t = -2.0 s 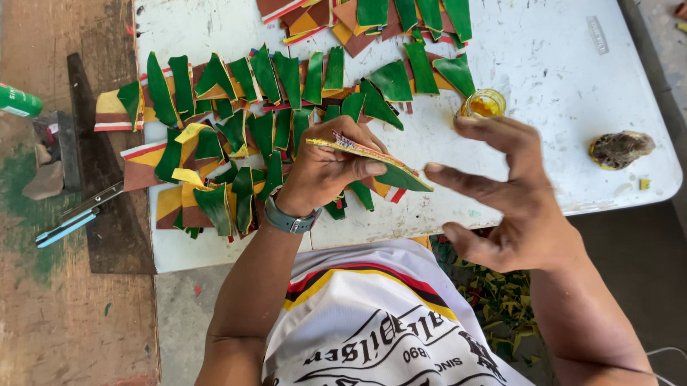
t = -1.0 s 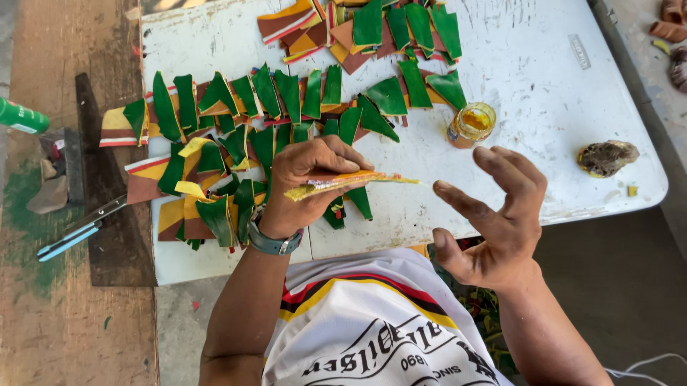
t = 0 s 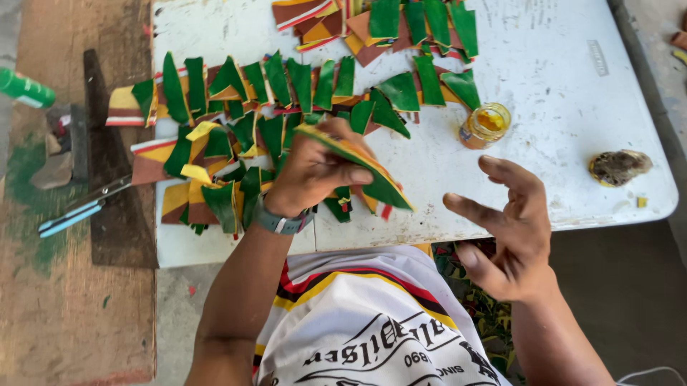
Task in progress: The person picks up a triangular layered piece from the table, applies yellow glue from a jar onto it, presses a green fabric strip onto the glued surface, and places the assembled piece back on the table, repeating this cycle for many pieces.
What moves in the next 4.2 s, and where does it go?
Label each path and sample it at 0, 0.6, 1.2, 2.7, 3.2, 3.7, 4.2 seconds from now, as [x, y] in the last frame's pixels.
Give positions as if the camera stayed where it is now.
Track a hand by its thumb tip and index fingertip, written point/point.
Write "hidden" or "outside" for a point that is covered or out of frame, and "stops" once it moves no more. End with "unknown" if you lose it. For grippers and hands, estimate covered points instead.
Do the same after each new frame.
layered triangular piece with long green strip: [363, 172] [377, 235] [294, 196] [188, 226] [187, 222] stops
brown striped piece with green triangular strip: [301, 13] [301, 13] [301, 13] [301, 13] [301, 13] outside outside
left hand: [368, 176]/[359, 161] [365, 251]/[379, 234] [273, 216]/[279, 195] [174, 226]/[124, 204] [268, 70]/[250, 54] outside outside
right hand: [454, 250]/[447, 202] [409, 273]/[388, 222] [412, 213]/[415, 168] [411, 214]/[428, 173] [418, 202]/[439, 159] [431, 174]/[455, 130] [433, 171]/[459, 130]

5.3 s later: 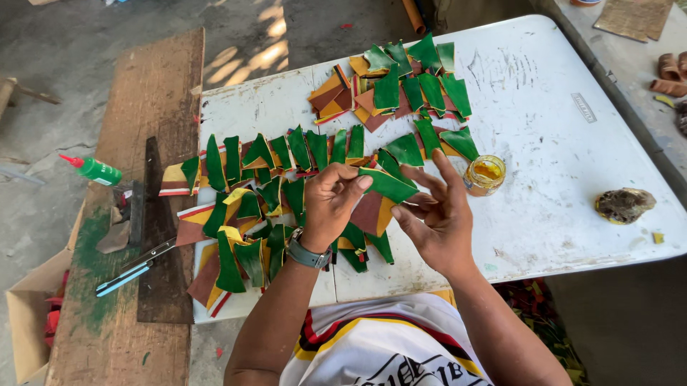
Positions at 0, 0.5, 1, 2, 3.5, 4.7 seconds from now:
brown striped piece with green triangular strip: [380, 197] [379, 204] [387, 207] [408, 217] [392, 231] [403, 239]
left hand: [366, 181]/[358, 182] [360, 188]/[352, 188] [368, 192]/[360, 191] [386, 197]/[389, 190] [397, 218]/[388, 214] [400, 212]/[403, 215]
right hand: [399, 211]/[439, 155] [409, 200]/[441, 162] [416, 208]/[452, 159] [431, 228]/[453, 187] [428, 256]/[405, 225] [492, 200]/[476, 177]

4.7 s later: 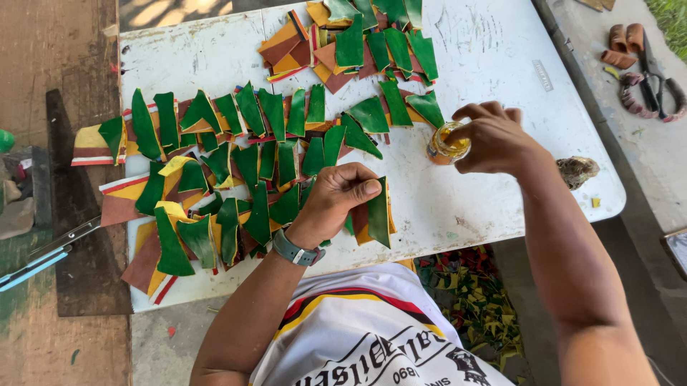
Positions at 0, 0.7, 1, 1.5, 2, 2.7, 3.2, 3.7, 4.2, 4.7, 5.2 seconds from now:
brown striped piece with green triangular strip: [375, 214] [399, 222] [396, 215] [400, 191] [405, 154] [388, 149] [359, 143] [376, 146] [393, 160] [380, 158] [380, 158]
left hand: [375, 186]/[376, 189] [403, 189]/[408, 189] [399, 184]/[404, 184] [402, 172]/[398, 165] [415, 180]/[412, 165] [403, 164]/[394, 138] [364, 156]/[358, 143] [380, 161]/[373, 150] [391, 172]/[390, 160] [381, 168]/[380, 166] [378, 169]/[379, 165]
right hand: [465, 170]/[450, 145] [448, 242]/[431, 189] [443, 249]/[424, 211] [415, 210]/[451, 150] [444, 174]/[484, 126] [446, 174]/[487, 123] [451, 167]/[449, 151] [481, 199]/[495, 143] [442, 149]/[466, 92] [433, 188]/[442, 139] [429, 194]/[438, 144]

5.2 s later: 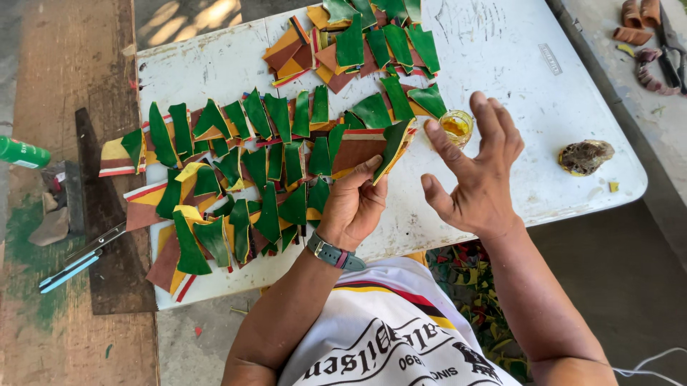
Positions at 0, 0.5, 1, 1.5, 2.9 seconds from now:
brown striped piece with green triangular strip: [371, 151] [371, 149] [347, 148] [360, 147] [374, 141]
left hand: [371, 162]/[372, 158] [372, 159]/[373, 155] [357, 160]/[345, 142] [363, 157]/[358, 145] [379, 150]/[375, 139]
right hand: [416, 182]/[422, 133] [409, 207]/[409, 162] [446, 156]/[442, 132] [469, 164]/[461, 128] [402, 205]/[397, 170]

